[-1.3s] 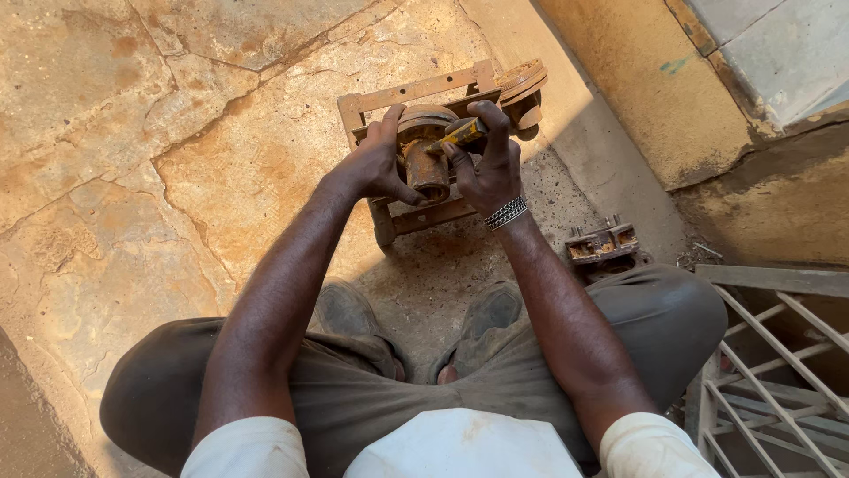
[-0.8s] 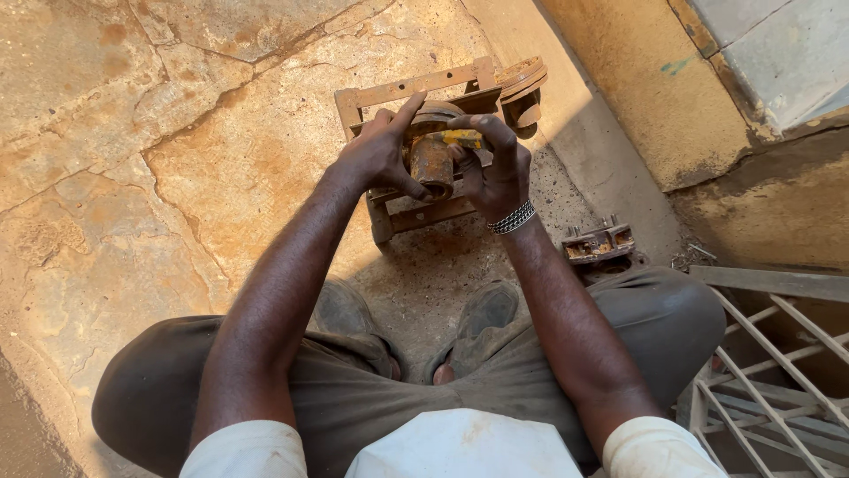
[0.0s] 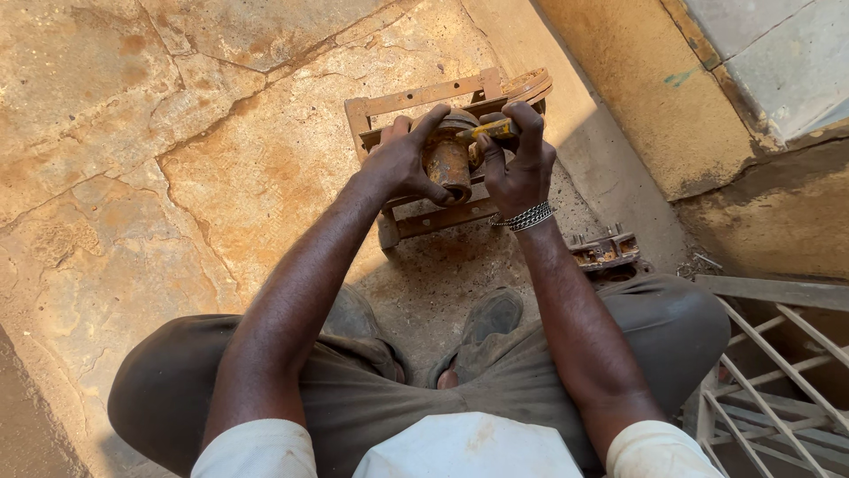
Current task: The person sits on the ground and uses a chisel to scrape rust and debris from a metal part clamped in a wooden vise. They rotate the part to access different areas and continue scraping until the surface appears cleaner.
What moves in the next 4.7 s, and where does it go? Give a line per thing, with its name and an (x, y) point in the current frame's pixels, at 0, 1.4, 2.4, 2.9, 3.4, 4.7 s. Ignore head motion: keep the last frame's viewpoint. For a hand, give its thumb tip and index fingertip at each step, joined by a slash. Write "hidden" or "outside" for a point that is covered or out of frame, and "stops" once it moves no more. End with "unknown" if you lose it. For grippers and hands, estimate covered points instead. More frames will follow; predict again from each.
yellow chisel: (488, 130) (483, 143) (518, 135) (497, 147) (497, 147) (495, 157)
left hand: (445, 210)/(446, 106) (439, 205)/(429, 101) stops
right hand: (477, 131)/(500, 109) (468, 147)/(475, 132) (512, 125)/(524, 120) (481, 139)/(506, 134) (478, 153)/(492, 138) (474, 155)/(486, 149)

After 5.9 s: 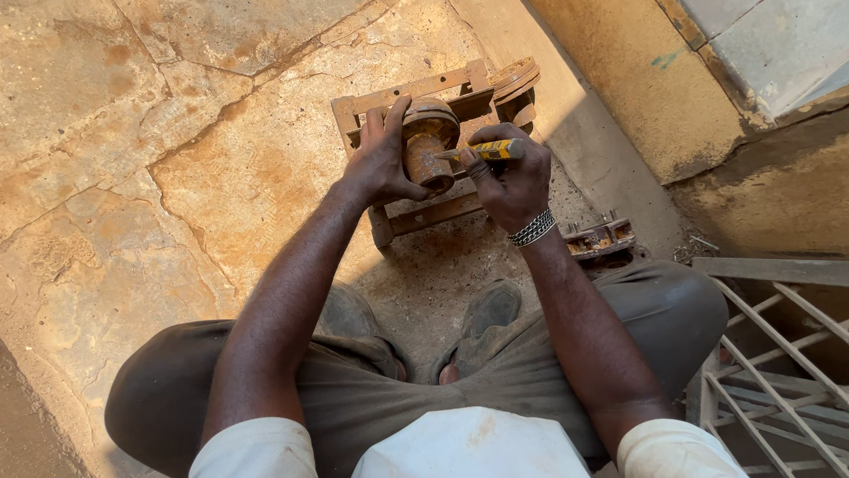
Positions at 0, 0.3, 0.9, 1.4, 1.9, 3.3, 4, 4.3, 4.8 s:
yellow chisel: (482, 151) (471, 155) (462, 134) (479, 127) (486, 119) (473, 133) stops
right hand: (463, 147)/(471, 143) (449, 157)/(464, 154) (449, 128)/(459, 119) (470, 118)/(479, 112) (472, 115)/(480, 112) (461, 128)/(466, 121) (460, 122)/(474, 117) (457, 125)/(467, 120) (459, 120)/(468, 109)

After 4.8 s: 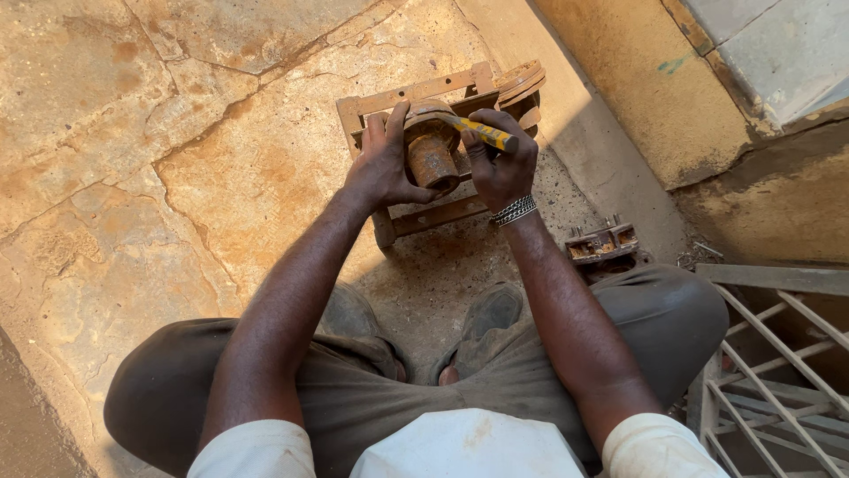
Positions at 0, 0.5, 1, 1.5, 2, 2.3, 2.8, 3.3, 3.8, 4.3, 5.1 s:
yellow chisel: (482, 131) (481, 131) (473, 135) (463, 137) (485, 116) (486, 116) (483, 114) (472, 118) (468, 125) (475, 129) (472, 154)
left hand: (437, 197)/(406, 101) (434, 199)/(406, 100) (435, 200)/(408, 100) (433, 200)/(408, 103) (432, 201)/(407, 101) (435, 204)/(408, 100) (433, 202)/(406, 101) (435, 201)/(402, 107) (434, 200)/(405, 112) (432, 208)/(398, 119) (437, 190)/(409, 97)
right hand: (465, 123)/(474, 113) (463, 128)/(474, 118) (457, 130)/(465, 127) (447, 136)/(450, 127) (500, 110)/(483, 110) (505, 109)/(486, 111) (505, 111)/(483, 112) (484, 118)/(470, 113) (480, 121)/(470, 116) (484, 121)/(474, 122) (455, 137)/(460, 125)

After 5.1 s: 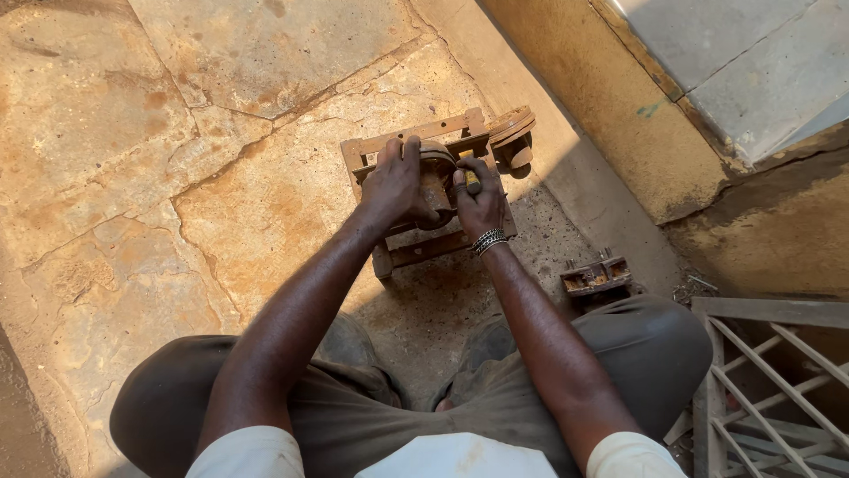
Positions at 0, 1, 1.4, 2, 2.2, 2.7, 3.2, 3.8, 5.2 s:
yellow chisel: (472, 189) (496, 158) (460, 174) (475, 167) (468, 169) (474, 160) (483, 154) (489, 148) (479, 155)
right hand: (457, 172)/(461, 161) (478, 154)/(483, 142) (454, 168)/(457, 160) (482, 156)/(482, 151) (471, 162)/(473, 159) (493, 152)/(492, 150) (503, 148)/(497, 145) (513, 142)/(506, 140) (494, 146)/(493, 149)

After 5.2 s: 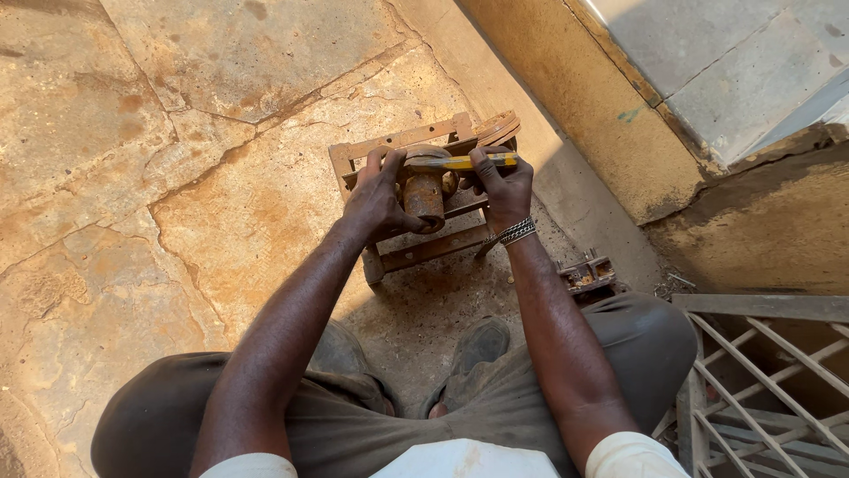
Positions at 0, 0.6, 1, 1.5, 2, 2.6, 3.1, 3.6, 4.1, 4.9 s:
left hand: (426, 232)/(403, 153) (424, 233)/(404, 154) (425, 233)/(404, 152) (423, 233)/(403, 154) (425, 232)/(403, 153) (424, 233)/(404, 153) (424, 234)/(403, 152) (430, 229)/(389, 165) (428, 230)/(381, 168) (429, 230)/(390, 150)

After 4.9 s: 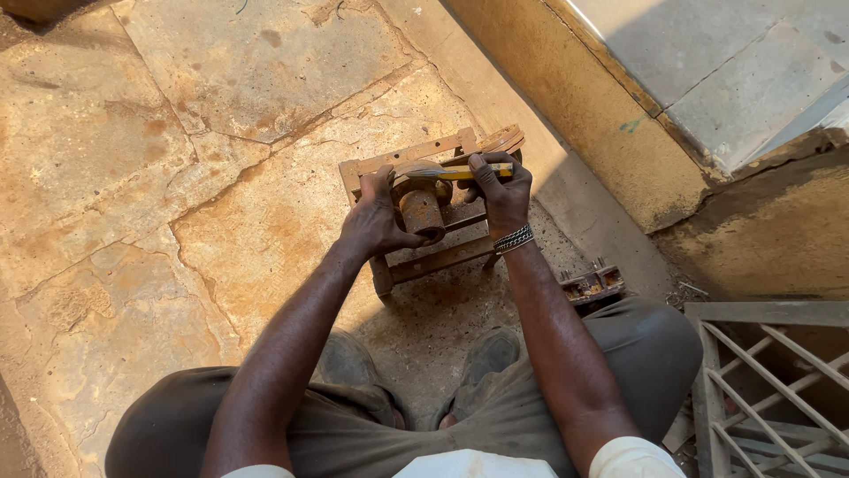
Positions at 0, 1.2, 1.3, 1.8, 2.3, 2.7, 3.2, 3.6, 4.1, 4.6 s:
yellow chisel: (459, 171) (451, 176) (440, 185) (449, 179) (441, 184) (448, 179) (455, 175) (445, 188) (444, 186) (445, 181)
left hand: (428, 243)/(390, 167) (414, 249)/(384, 180) stops
right hand: (476, 161)/(474, 162) (469, 166)/(465, 168) (453, 174)/(456, 175) (472, 169)/(464, 167) (451, 172)/(452, 172) (471, 164)/(465, 168) (477, 163)/(470, 165) (452, 174)/(457, 176) (455, 174)/(458, 177) (468, 167)/(463, 171)

